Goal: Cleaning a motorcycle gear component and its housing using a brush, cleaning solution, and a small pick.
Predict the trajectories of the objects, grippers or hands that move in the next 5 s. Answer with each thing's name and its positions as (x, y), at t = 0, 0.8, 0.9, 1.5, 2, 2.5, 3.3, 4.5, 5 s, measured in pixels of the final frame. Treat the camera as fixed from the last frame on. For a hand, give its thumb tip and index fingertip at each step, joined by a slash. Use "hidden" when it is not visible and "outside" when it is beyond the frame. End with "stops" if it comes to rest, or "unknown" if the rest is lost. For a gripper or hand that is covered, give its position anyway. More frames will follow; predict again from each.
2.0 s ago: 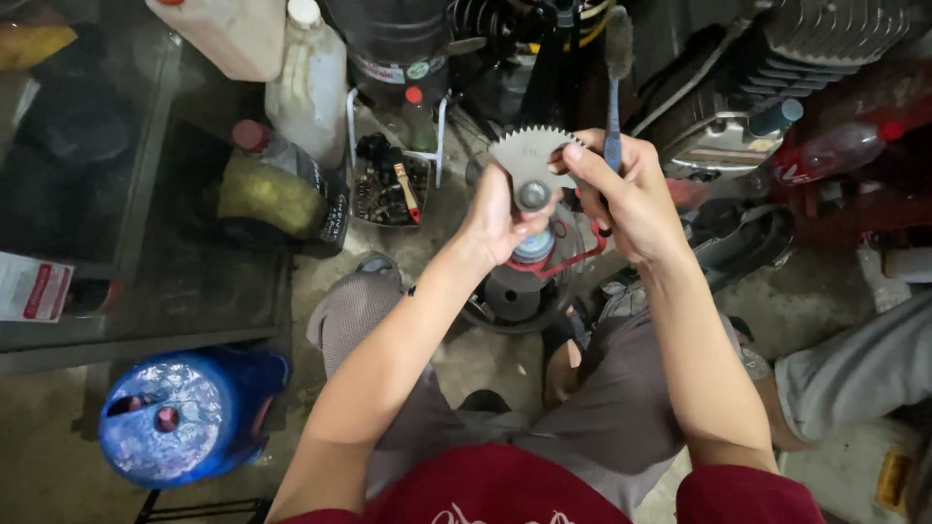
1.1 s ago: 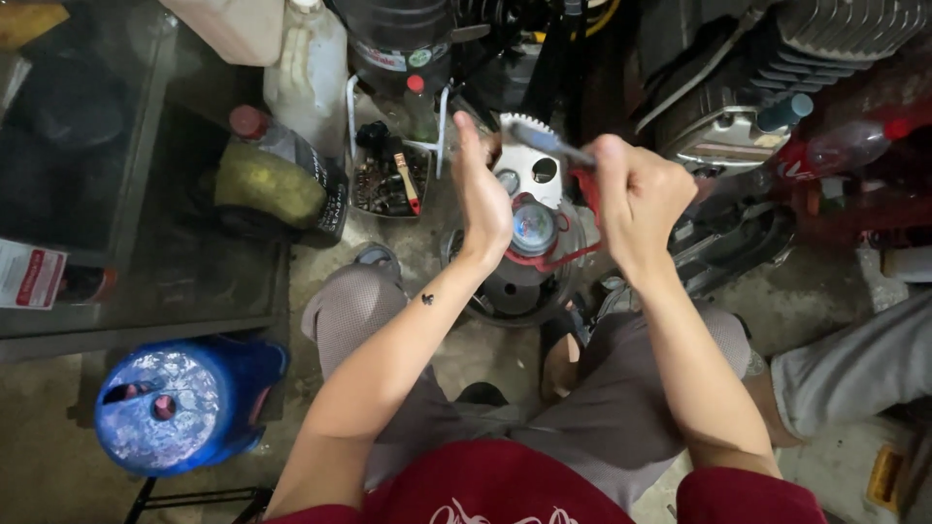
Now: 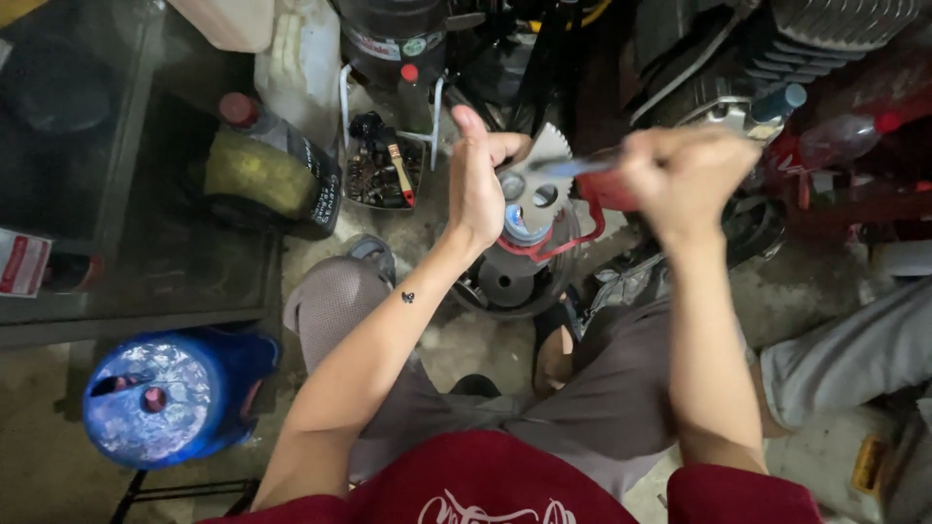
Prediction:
silver toothed sector gear with shaft: (536, 180) (538, 180) (537, 179) (543, 184) (541, 186) (541, 188) (542, 193) (544, 207) (546, 218)
blue toothbrush: (604, 160) (587, 190) (618, 173) (600, 184) (578, 196) (631, 159) (573, 183) (625, 167) (573, 216)
left hand: (460, 121)/(500, 191) (480, 104)/(493, 185) (487, 103)/(491, 185) (494, 108)/(502, 190) (496, 111)/(505, 195) (491, 115)/(504, 194) (492, 122)/(505, 196) (476, 141)/(506, 200) (510, 128)/(507, 203)
right hand: (647, 136)/(649, 170) (613, 150)/(607, 165) (644, 132)/(679, 176) (626, 147)/(627, 161) (608, 162)/(608, 176) (668, 134)/(663, 165) (602, 148)/(619, 192) (656, 129)/(668, 174) (586, 169)/(613, 206)

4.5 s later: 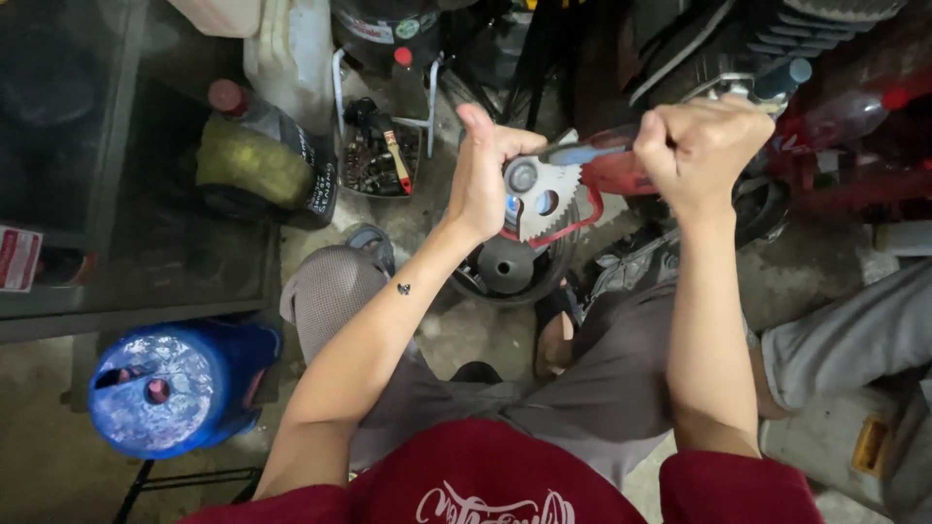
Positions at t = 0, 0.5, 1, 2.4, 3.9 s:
silver toothed sector gear with shaft: (542, 189) (543, 201) (548, 205) (547, 194) (602, 107)
blue toothbrush: (626, 147) (573, 199) (612, 171) (604, 166) (675, 68)
left hand: (469, 120)/(502, 182) (505, 106)/(503, 186) (520, 105)/(520, 205) (511, 112)/(556, 181) (531, 28)/outside
right hand: (658, 107)/(671, 154) (586, 149)/(613, 188) (639, 124)/(665, 166) (623, 125)/(648, 152) (618, 88)/(624, 107)

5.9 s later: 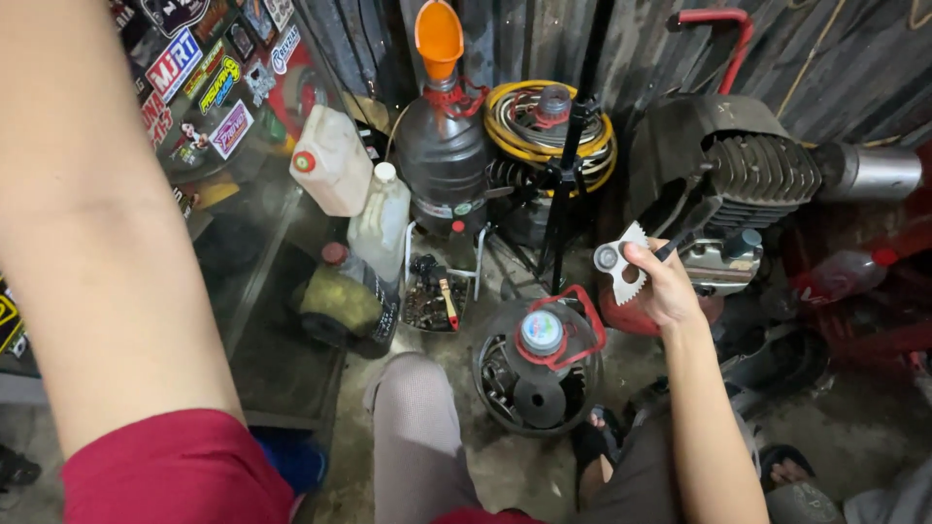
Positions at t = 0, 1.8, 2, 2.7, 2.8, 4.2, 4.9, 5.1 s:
silver toothed sector gear with shaft: (622, 262) (614, 257) (616, 250) (542, 271) (543, 276) (538, 288) (539, 279) (539, 277)
blue toothbrush: (676, 240) (666, 240) (669, 232) (582, 250) (581, 240) (559, 310) (569, 299) (583, 288)
right hand: (627, 247)/(635, 254) (615, 244)/(624, 249) (622, 234)/(627, 243) (546, 259)/(565, 271) (573, 251)/(575, 263) (579, 279)/(598, 301) (589, 267)/(608, 287) (597, 265)/(610, 285)

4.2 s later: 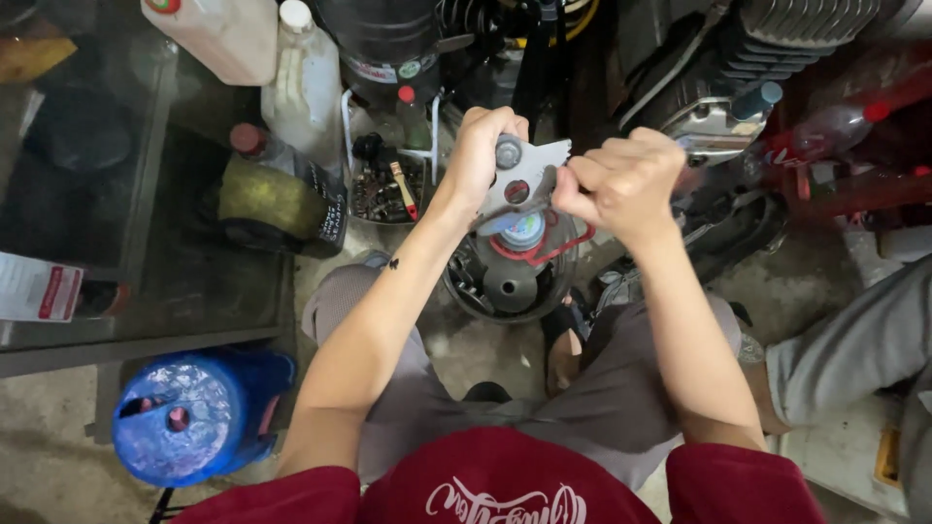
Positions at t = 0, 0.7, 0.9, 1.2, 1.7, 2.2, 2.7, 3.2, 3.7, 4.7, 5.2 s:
silver toothed sector gear with shaft: (524, 173) (522, 160) (522, 158) (518, 153) (520, 156) (520, 161) (519, 171) (516, 168) (523, 156) (504, 131) (497, 98)
blue toothbrush: (546, 199) (559, 185) (578, 169) (590, 156) (567, 182) (587, 165) (579, 174) (597, 160) (592, 160) (585, 154) (559, 107)
left hand: (519, 140)/(511, 163) (515, 126)/(515, 146) (516, 123)/(514, 144) (509, 118)/(512, 137) (513, 125)/(509, 146) (511, 122)/(488, 149) (510, 132)/(484, 153) (513, 133)/(504, 151) (517, 127)/(513, 148) (482, 102)/(493, 108) (478, 102)/(480, 107)
right hand: (573, 158)/(593, 185) (587, 141)/(609, 167) (598, 137)/(612, 164) (606, 124)/(625, 157) (593, 138)/(616, 167) (614, 130)/(609, 156) (624, 132)/(627, 167) (618, 129)/(642, 162) (619, 130)/(634, 160) (610, 121)/(634, 156) (557, 109)/(552, 131)

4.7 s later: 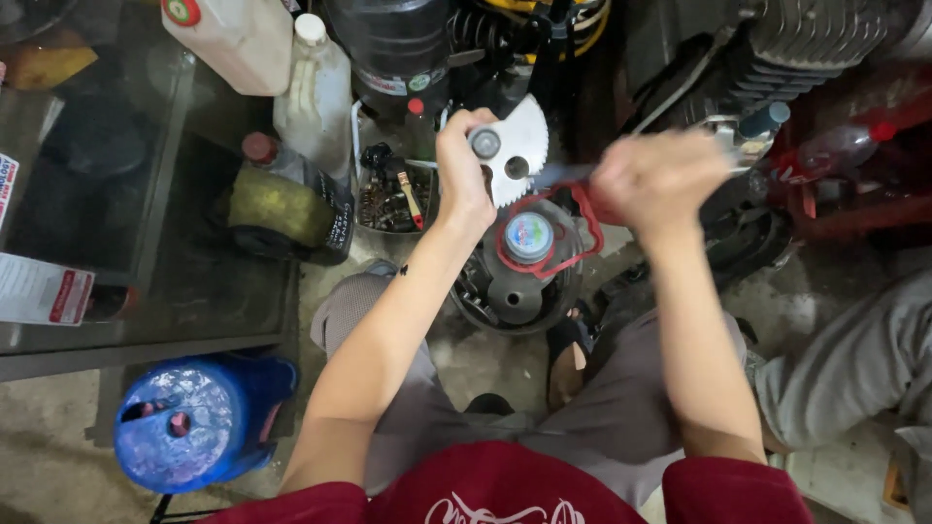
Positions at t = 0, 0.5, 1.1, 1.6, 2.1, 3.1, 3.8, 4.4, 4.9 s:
silver toothed sector gear with shaft: (513, 147) (506, 114) (524, 152) (491, 139) (512, 150) (500, 142) (513, 147) (518, 150) (519, 153)
blue toothbrush: (593, 170) (568, 124) (586, 164) (601, 148) (560, 176) (626, 175) (627, 151) (590, 171) (624, 163)
left hand: (492, 118)/(503, 124) (487, 117)/(489, 122) (460, 119)/(458, 99) (424, 119)/(431, 99) (439, 128)/(465, 131) (448, 119)/(468, 96) (464, 122)/(483, 102) (473, 122)/(493, 101) (474, 124)/(496, 104)
right hand: (618, 139)/(642, 173) (566, 127)/(560, 147) (546, 162)/(567, 152) (628, 127)/(641, 168) (592, 150)/(607, 179) (669, 142)/(667, 181) (660, 134)/(654, 174) (645, 141)/(641, 182) (656, 140)/(648, 173)

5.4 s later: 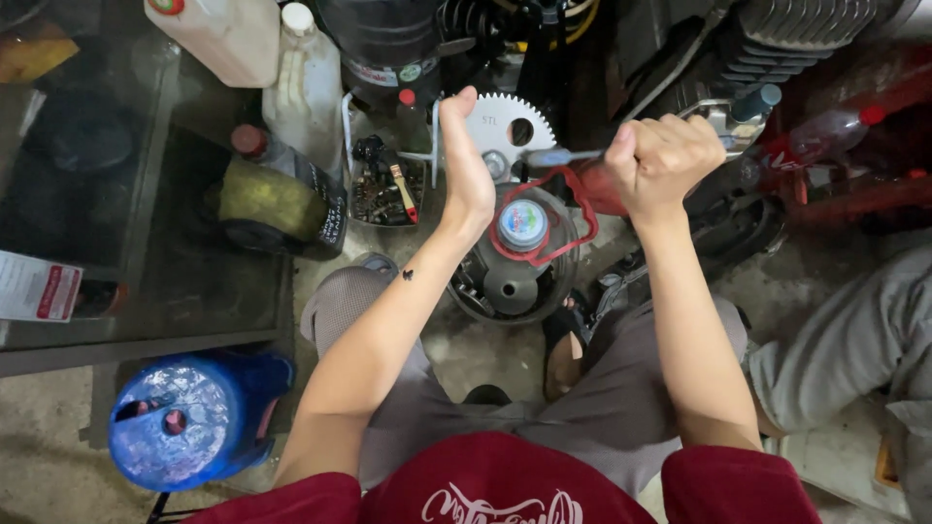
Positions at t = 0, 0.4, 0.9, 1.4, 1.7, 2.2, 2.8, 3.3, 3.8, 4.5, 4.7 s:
silver toothed sector gear with shaft: (505, 134) (505, 134) (522, 133) (505, 128) (509, 132) (512, 138) (495, 129) (451, 105) (435, 82) (453, 104) (454, 111)
blue toothbrush: (599, 154) (604, 143) (624, 112) (575, 148) (566, 158) (591, 131) (607, 123) (542, 125) (520, 124) (487, 154) (523, 122)
left hand: (457, 109)/(474, 85) (456, 109)/(474, 86) (472, 111)/(489, 86) (453, 115)/(457, 90) (461, 121)/(462, 96) (452, 122)/(468, 106) (432, 116)/(453, 102) (386, 93)/(381, 75) (371, 70)/(425, 82) (380, 82)/(444, 117) (380, 85)/(450, 111)
right hand: (636, 121)/(634, 162) (643, 113)/(642, 155) (652, 94)/(661, 141) (610, 108)/(619, 166) (597, 125)/(610, 168) (610, 112)/(623, 158) (626, 100)/(635, 157) (563, 134)/(547, 110) (546, 144)/(531, 116) (529, 171)/(499, 144) (553, 157)/(525, 122)

